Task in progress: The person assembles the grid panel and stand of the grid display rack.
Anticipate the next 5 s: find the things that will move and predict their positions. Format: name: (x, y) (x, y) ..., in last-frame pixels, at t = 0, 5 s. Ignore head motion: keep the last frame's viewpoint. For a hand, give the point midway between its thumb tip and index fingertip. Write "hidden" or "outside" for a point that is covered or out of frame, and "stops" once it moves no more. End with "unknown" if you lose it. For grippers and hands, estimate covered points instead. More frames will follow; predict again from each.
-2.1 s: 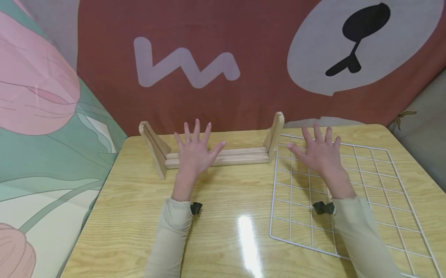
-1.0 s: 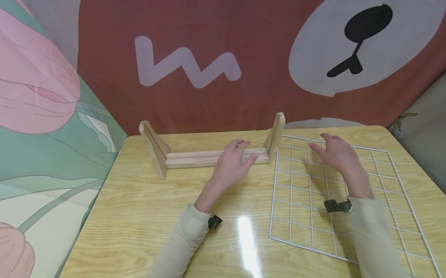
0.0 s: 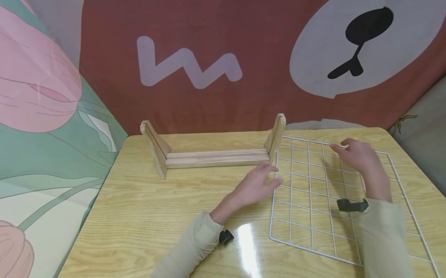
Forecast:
white wire grid panel: (341, 192) (365, 195)
left hand: (283, 175) (294, 174)

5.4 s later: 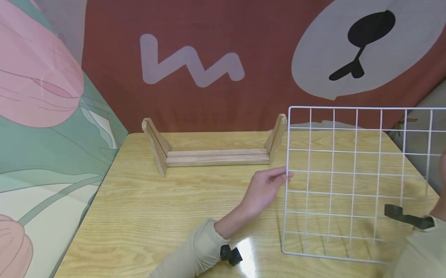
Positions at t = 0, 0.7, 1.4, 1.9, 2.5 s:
white wire grid panel: (366, 188) (340, 169) (312, 151) (294, 142) (282, 138)
left hand: (293, 173) (272, 158) (237, 138) (220, 130) (210, 126)

